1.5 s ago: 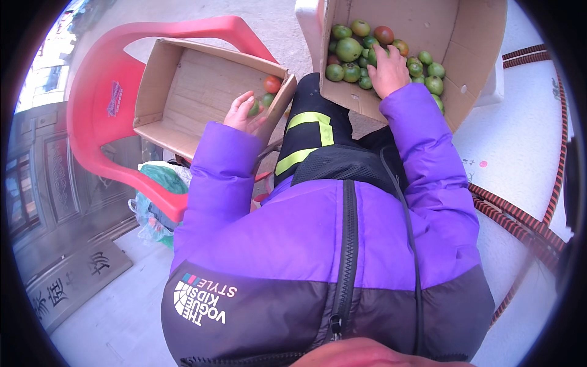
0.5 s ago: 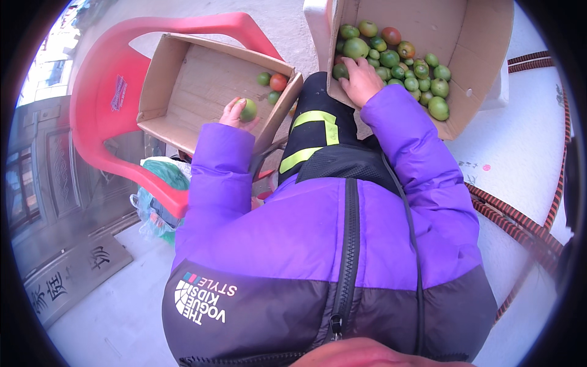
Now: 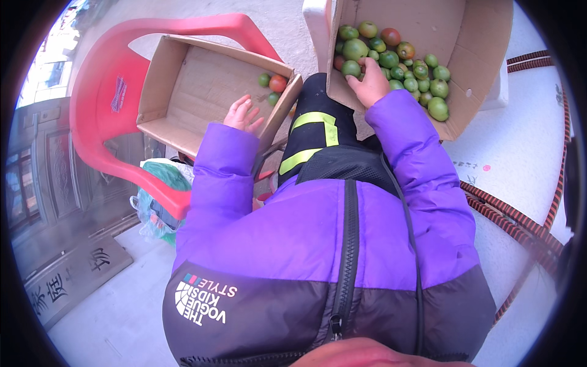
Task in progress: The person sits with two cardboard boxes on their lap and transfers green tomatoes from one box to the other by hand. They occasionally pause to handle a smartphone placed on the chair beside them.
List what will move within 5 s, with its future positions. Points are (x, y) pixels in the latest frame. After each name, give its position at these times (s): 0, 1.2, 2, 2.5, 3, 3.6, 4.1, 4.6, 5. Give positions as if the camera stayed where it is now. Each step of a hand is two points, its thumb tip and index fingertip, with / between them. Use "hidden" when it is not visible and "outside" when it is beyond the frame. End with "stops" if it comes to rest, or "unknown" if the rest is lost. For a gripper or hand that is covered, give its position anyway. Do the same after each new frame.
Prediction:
dark green tomato: (351, 69) (279, 82) (279, 82) (279, 82) (279, 82) (279, 82) hidden hidden hidden
small yellow-green tomato: hidden (381, 73) (251, 108) hidden hidden hidden hidden hidden hidden
green tomato: hidden hidden (394, 97) (393, 92) (265, 102) hidden hidden hidden hidden
green tomato: hidden hidden hidden hidden hidden hidden (404, 85) (273, 108) (256, 104)
left hand: (247, 100)/(246, 95) (255, 94)/(255, 92) (244, 94)/(248, 99) (253, 92)/(256, 89) (255, 91)/(264, 87) (262, 95)/(266, 90) (257, 100)/(254, 90) (270, 96)/(275, 88) (262, 102)/(256, 93)
right hand: (348, 76)/(357, 63) (377, 70)/(382, 63) (388, 101)/(396, 88) (386, 95)/(394, 80) (382, 84)/(391, 69) (408, 86)/(416, 76) (398, 84)/(406, 75) (368, 77)/(371, 61) (412, 82)/(411, 66)

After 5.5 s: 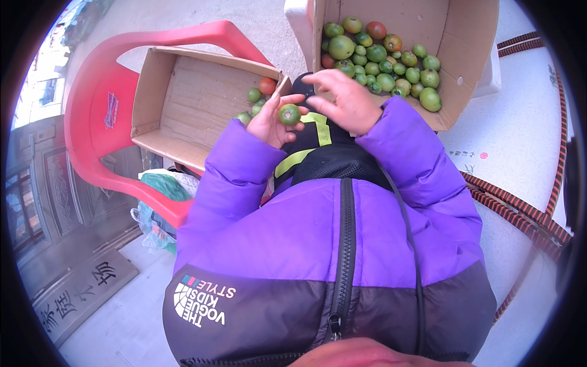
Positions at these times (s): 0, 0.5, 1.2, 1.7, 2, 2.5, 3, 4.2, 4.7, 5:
green and yellow tomato: (289, 115) (249, 92) hidden hidden hidden hidden hidden hidden hidden hidden
green tomato: hidden (386, 64) (271, 110) (254, 83) hidden hidden hidden hidden hidden hidden
small green tomato: hidden hidden hidden hidden (390, 67) (243, 106) hidden hidden hidden hidden
green tomato: hidden hidden hidden hidden hidden hidden (377, 80) (345, 93) (245, 110) hidden
left hand: (272, 95)/(299, 95) (241, 100)/(237, 96) (257, 88)/(282, 91) (241, 97)/(240, 95) (254, 93)/(260, 90) (236, 94)/(245, 94) (248, 96)/(253, 94) (280, 97)/(292, 97) (238, 99)/(242, 99) (249, 97)/(258, 93)
right hand: (317, 100)/(312, 78) (380, 70)/(388, 58) (334, 82)/(331, 66) (397, 74)/(394, 67) (383, 73)/(389, 61) (373, 88)/(380, 75) (371, 84)/(380, 73) (352, 103)/(352, 86) (379, 90)/(383, 71) (372, 83)/(380, 65)

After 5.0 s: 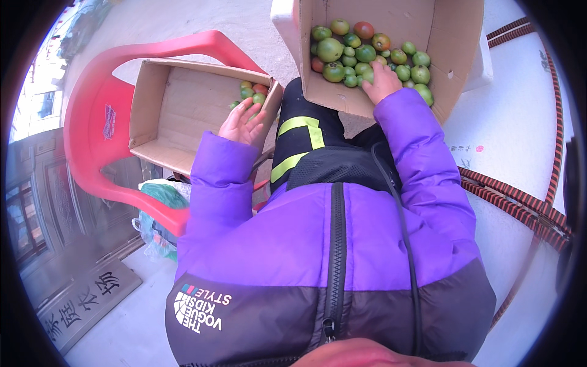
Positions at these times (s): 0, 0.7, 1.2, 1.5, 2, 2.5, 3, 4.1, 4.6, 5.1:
pale green tomato: (369, 77) (241, 111) (236, 108) stops
big light green tomato: (423, 95) (397, 92) (372, 91) (281, 127) (221, 120) (204, 117) hidden hidden hidden hidden
light green tomato: hidden hidden hidden hidden hidden (370, 71) (280, 119) hidden hidden hidden
dark green tomato: hidden hidden hidden hidden hidden (388, 74) (313, 107) (221, 107) (205, 117) hidden
small green tomato: hidden hidden hidden hidden hidden hidden hidden (349, 79) (361, 84) (261, 120)
left hand: (241, 105)/(250, 100) (227, 104)/(234, 103) (256, 101)/(264, 98) (256, 106)/(287, 106) (219, 116)/(212, 115) (232, 105)/(230, 97) (278, 115)/(284, 102) (224, 115)/(216, 116) (244, 109)/(244, 104) (247, 104)/(266, 101)
right hand: (362, 83)/(370, 65) (414, 101)/(419, 83) (368, 97)/(374, 76) (370, 83)/(374, 61) (398, 77)/(412, 69) (369, 83)/(380, 62) (313, 128)/(305, 105) (345, 85)/(356, 73) (359, 91)/(367, 76) (332, 88)/(335, 75)

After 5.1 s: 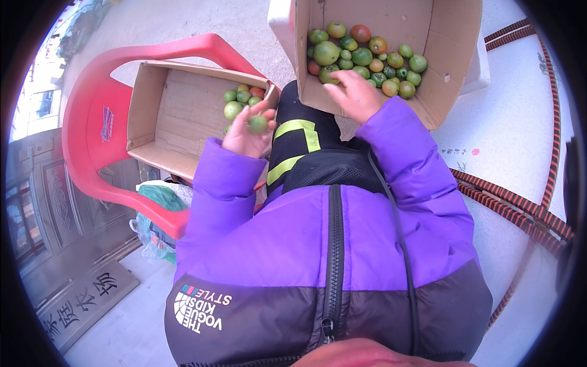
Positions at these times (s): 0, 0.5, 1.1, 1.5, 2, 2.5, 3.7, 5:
large green tomato: (326, 53) (326, 53) (326, 53) (326, 53) (326, 53) (326, 53) (338, 64) hidden
green tomato with orange blush: (337, 30) (337, 30) (337, 30) (337, 30) (337, 30) (337, 30) (338, 45) (219, 111)
small green tomato: (258, 124) (216, 125) hidden hidden hidden hidden hidden hidden
yellow-orange tomato: hidden hidden hidden (385, 84) (249, 124) (205, 142) stops
left hand: (243, 108)/(263, 104) (230, 119)/(236, 115) (228, 111)/(237, 109) (227, 114)/(232, 111) (233, 111)/(251, 106) (236, 115)/(244, 109) (221, 121)/(230, 123) (234, 120)/(243, 117)
right hand: (328, 92)/(331, 79) (368, 83)/(372, 75) (380, 89)/(387, 76) (383, 88)/(390, 77) (379, 84)/(387, 75) (390, 88)/(399, 74) (339, 53)/(341, 35) (367, 92)/(378, 74)

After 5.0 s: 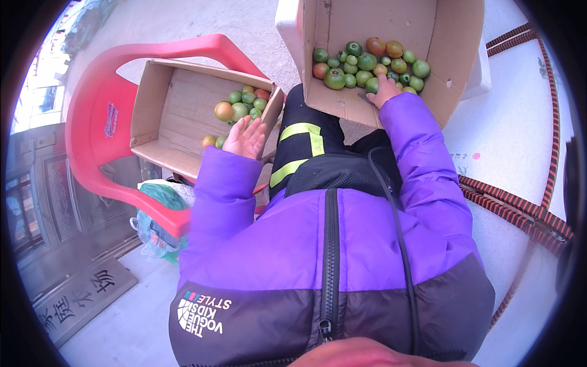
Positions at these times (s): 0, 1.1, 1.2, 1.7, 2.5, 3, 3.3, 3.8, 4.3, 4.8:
red tomato with green top: (375, 46) (374, 47) (375, 47) (365, 88) (285, 85) (235, 90) stops
red-orange tomato: (393, 50) hidden hidden (366, 64) (222, 115) hidden hidden hidden hidden hidden
red tomato: hidden hidden hidden hidden (372, 87) (340, 86) (266, 131) (224, 123) stops
yellow-orange tomato: hidden hidden hidden hidden hidden (392, 91) (392, 91) (389, 91) (261, 129) (211, 136)
green tomato: hidden hidden hidden hidden hidden (420, 68) (420, 68) (420, 68) (420, 68) (370, 89)
left hand: (239, 121)/(247, 118) (218, 118)/(229, 118) (222, 118)/(234, 118) (238, 115)/(253, 112) (205, 115)/(221, 115) (238, 108)/(259, 103) (255, 122)/(264, 111) (220, 121)/(224, 120) (250, 120)/(259, 115) (196, 135)/(199, 136)
right hand: (370, 96)/(381, 79) (384, 55)/(375, 35) (384, 57)/(377, 37) (366, 69)/(363, 65) (371, 95)/(376, 78) (333, 91)/(341, 71) (340, 96)/(344, 77) (387, 97)/(396, 82) (375, 74)/(382, 58) (403, 76)/(409, 62)

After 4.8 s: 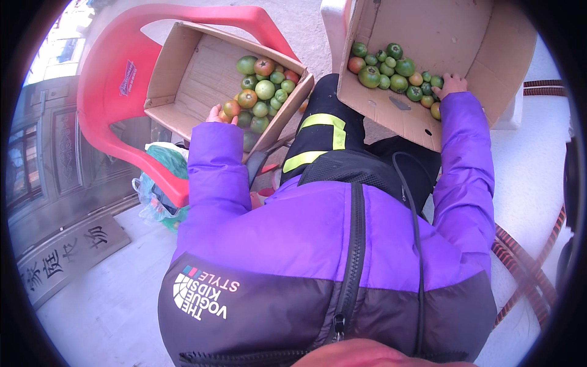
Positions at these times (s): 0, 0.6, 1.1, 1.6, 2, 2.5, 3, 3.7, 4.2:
green tomato: (404, 97) (327, 116) (247, 138) hidden hidden hidden hidden hidden hidden
big green tomato: hidden (438, 100) (374, 107) (312, 120) (289, 77) stops
green tomato: hidden hidden hidden hidden hidden (319, 105) (247, 137) hidden hidden
light green tomato: hidden hidden hidden hidden hidden hidden hidden (409, 91) (300, 110)
left hand: (215, 105)/(218, 107) (302, 104)/(316, 102) (235, 104)/(233, 99) (301, 105)/(317, 98) (235, 101)/(234, 96) (293, 94)/(315, 97) (233, 102)/(236, 98) (261, 102)/(262, 96) (285, 107)/(300, 104)
right hand: (436, 89)/(445, 77) (344, 129)/(342, 102) (420, 103)/(427, 86) (374, 102)/(378, 83) (420, 98)/(420, 90) (349, 108)/(350, 95) (431, 97)/(439, 87) (405, 101)/(414, 84) (355, 119)/(353, 98)

